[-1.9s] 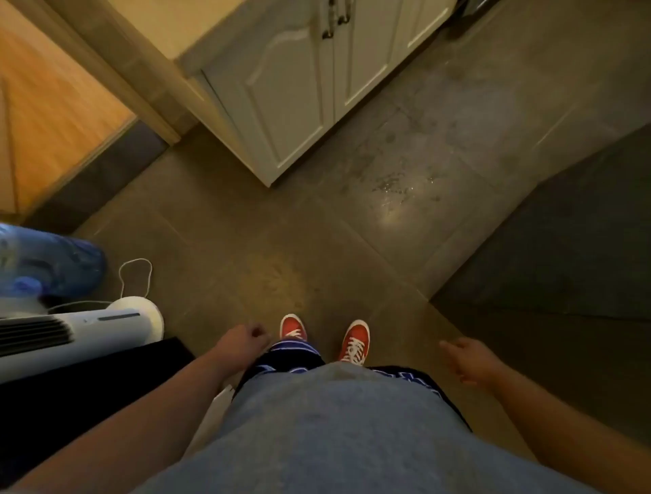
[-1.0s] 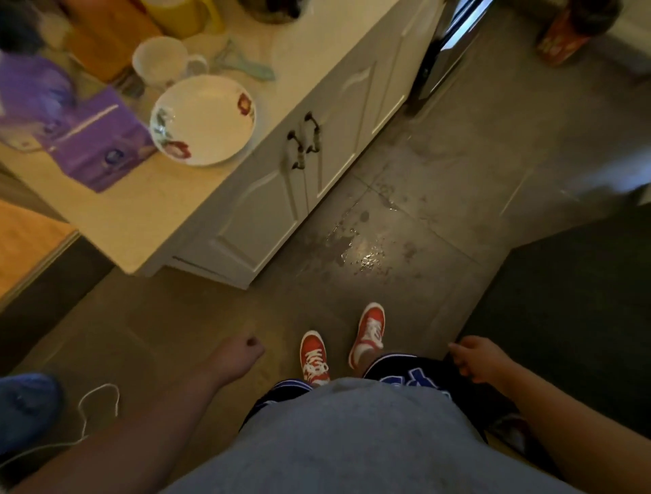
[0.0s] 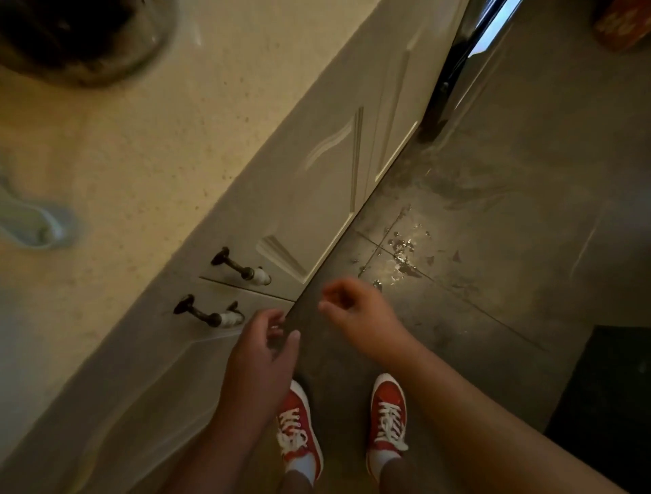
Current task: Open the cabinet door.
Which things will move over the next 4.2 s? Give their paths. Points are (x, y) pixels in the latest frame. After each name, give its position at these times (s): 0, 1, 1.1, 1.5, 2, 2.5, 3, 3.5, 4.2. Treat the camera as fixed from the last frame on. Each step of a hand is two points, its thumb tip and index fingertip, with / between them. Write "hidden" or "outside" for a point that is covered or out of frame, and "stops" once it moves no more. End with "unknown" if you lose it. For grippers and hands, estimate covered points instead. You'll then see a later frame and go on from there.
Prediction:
white panelled cabinet door: (303, 191) (332, 197) (336, 196) (370, 199) (405, 183) (431, 145) (438, 122) (448, 144) (448, 144)
left hand: (297, 329)/(289, 307) (317, 353)/(282, 303) (333, 369)/(303, 312) (407, 399)/(387, 330) (480, 331)/(514, 274) (578, 241)/(646, 178) (611, 190)/outside (624, 201)/outside (282, 327)/(280, 321)
right hand: (320, 304)/(318, 290) (305, 325)/(308, 298) (315, 333)/(325, 299) (368, 336)/(403, 305) (458, 320)/(494, 290) (558, 253)/(572, 251) (595, 202)/(596, 196) (597, 205)/(600, 201) (308, 308)/(303, 293)

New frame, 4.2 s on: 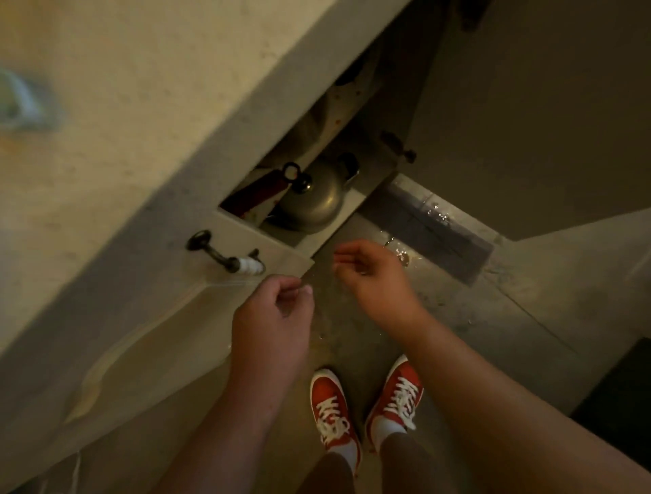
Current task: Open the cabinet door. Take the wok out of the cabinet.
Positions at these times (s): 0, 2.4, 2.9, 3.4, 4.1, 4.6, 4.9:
white panelled cabinet door: (163, 346) (121, 488) outside outside outside stops
black wok with wooden handle: (259, 190) (259, 190) (259, 190) (259, 190) (259, 190) (259, 190) (131, 326)
right hand: (337, 269)/(334, 251) outside outside outside (263, 331)/(245, 313) (261, 229)/(236, 204) (288, 274)/(239, 245)

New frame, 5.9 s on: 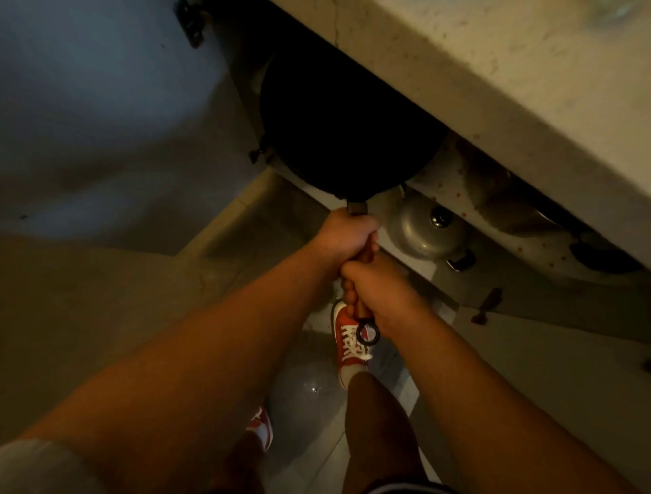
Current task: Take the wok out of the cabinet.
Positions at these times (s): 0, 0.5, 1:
black wok with wooden handle: (348, 122) (282, 260) outside
left hand: (374, 227)/(376, 238) (314, 466)/(317, 466) unknown
right hand: (345, 275)/(342, 279) outside unknown

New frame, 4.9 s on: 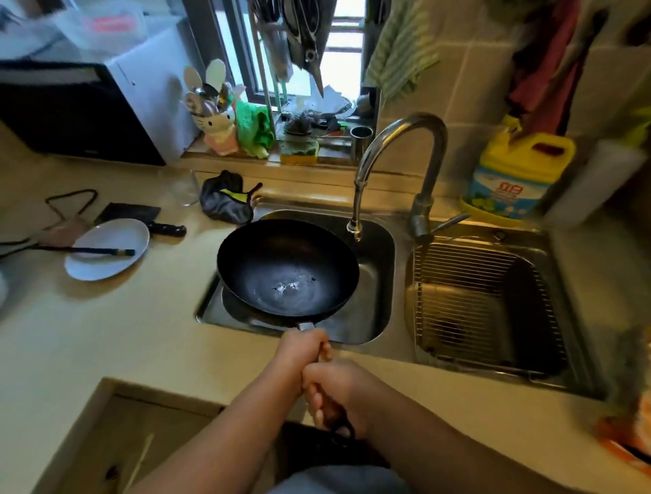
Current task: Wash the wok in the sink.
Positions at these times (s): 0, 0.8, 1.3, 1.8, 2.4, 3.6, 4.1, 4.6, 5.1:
black wok with wooden handle: (288, 268) (322, 267) (322, 267) (325, 273) (328, 273) (326, 267) (319, 269) (322, 263) (302, 241)
left hand: (325, 343)/(329, 348) (335, 321)/(334, 320) (334, 320)/(331, 319) (330, 321)/(329, 320) (332, 321)/(331, 324) (335, 305)/(337, 317) (349, 309)/(346, 319) (364, 324)/(365, 329) (365, 322)/(361, 322)
right hand: (306, 389)/(309, 387) (308, 335)/(308, 329) (311, 326)/(312, 335) (431, 236)/(432, 241) (446, 221)/(445, 224) (326, 320)/(327, 340) (321, 327)/(320, 325) (348, 365)/(346, 361) (365, 373)/(363, 366)

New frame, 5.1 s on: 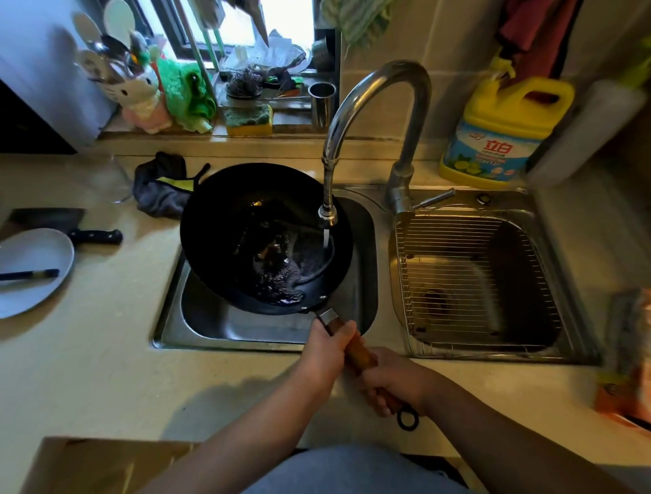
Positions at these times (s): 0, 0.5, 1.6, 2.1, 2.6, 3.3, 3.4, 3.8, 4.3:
black wok with wooden handle: (267, 238) (275, 247) (312, 249) (292, 239) (256, 258) (239, 265) (243, 263) (255, 259) (282, 273)
left hand: (352, 324)/(347, 323) (348, 316)/(345, 319) (378, 324)/(382, 325) (362, 327)/(360, 316) (335, 332)/(335, 333) (310, 308)/(307, 324) (313, 311)/(308, 324) (317, 308)/(321, 314) (340, 287)/(340, 303)
right hand: (359, 388)/(356, 378) (351, 380)/(350, 370) (376, 387)/(372, 376) (360, 388)/(355, 373) (332, 390)/(329, 380) unknown

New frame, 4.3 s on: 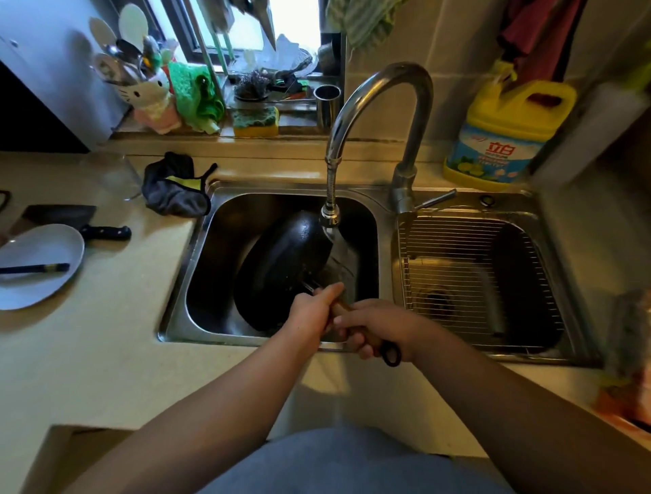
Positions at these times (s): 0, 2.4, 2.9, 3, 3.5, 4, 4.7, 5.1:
black wok with wooden handle: (285, 270) (316, 224) (297, 244) (293, 249) (285, 258) (279, 256) (263, 250) (246, 254)
right hand: (334, 321)/(328, 325) (325, 251)/(308, 272) (295, 280)/(294, 295) (291, 287)/(290, 302) (378, 247)/(372, 266) (440, 193)/(434, 199) (297, 290)/(288, 325) (240, 312)/(238, 310)

